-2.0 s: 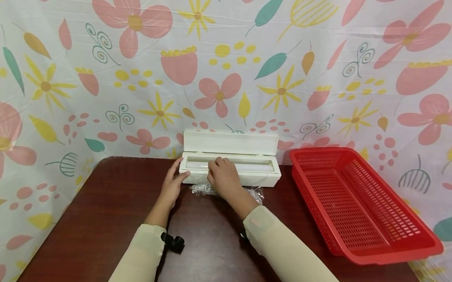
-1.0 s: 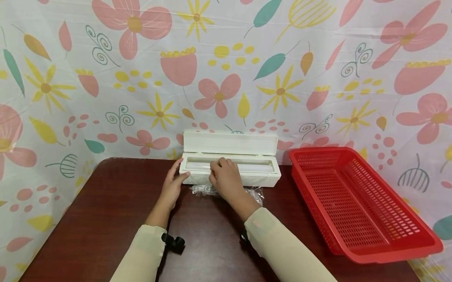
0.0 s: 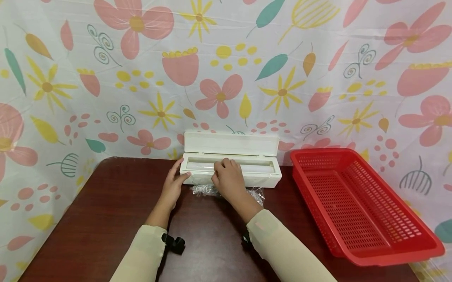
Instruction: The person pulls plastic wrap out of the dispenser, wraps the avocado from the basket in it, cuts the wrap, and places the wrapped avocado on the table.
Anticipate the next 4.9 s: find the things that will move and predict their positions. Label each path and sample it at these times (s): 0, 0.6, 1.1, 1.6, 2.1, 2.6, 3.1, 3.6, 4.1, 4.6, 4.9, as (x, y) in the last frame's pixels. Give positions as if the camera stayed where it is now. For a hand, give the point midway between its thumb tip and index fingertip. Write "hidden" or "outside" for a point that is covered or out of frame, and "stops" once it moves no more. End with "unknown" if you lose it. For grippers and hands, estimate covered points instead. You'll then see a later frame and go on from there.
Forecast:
right hand: (224, 174) (227, 174) (228, 173) (230, 173) (231, 173) (232, 173) (233, 173) stops

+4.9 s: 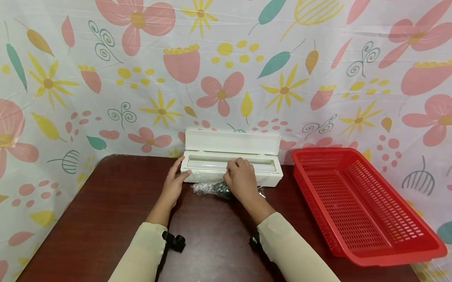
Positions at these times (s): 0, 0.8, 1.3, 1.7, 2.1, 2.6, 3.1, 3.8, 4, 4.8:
right hand: (236, 171) (237, 171) (238, 171) (239, 172) (240, 172) (243, 172) (244, 172) (246, 173) stops

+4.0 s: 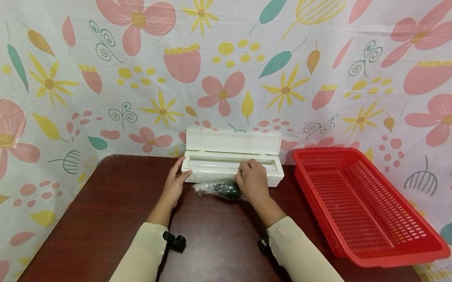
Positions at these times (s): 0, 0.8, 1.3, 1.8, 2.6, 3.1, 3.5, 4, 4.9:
green slide cutter tab: (241, 172) (244, 172) (245, 173) (246, 173) (248, 172) (251, 172) (252, 172) stops
right hand: (248, 173) (249, 171) (250, 171) (251, 172) (253, 171) (255, 171) (256, 171) (257, 171) (260, 171)

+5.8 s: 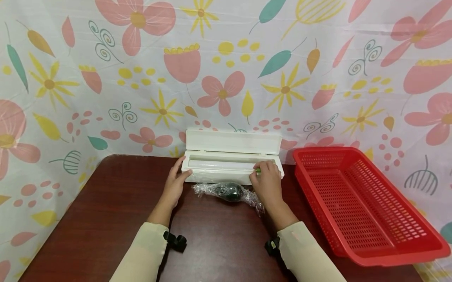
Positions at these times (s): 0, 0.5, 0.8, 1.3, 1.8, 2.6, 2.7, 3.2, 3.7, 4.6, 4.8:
green slide cutter tab: (258, 171) (259, 171) (259, 171) (261, 171) (262, 171) (264, 172) (265, 172) (265, 172) (267, 171) (270, 171) (271, 171)
right hand: (262, 171) (263, 171) (264, 171) (265, 171) (267, 171) (268, 171) (268, 172) (269, 171) (271, 171) (275, 171) (275, 170)

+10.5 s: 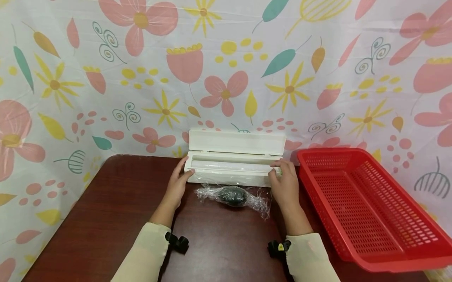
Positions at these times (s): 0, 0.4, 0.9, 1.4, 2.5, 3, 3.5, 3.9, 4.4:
right hand: (280, 168) (272, 169) (255, 179) (244, 191) (241, 195) stops

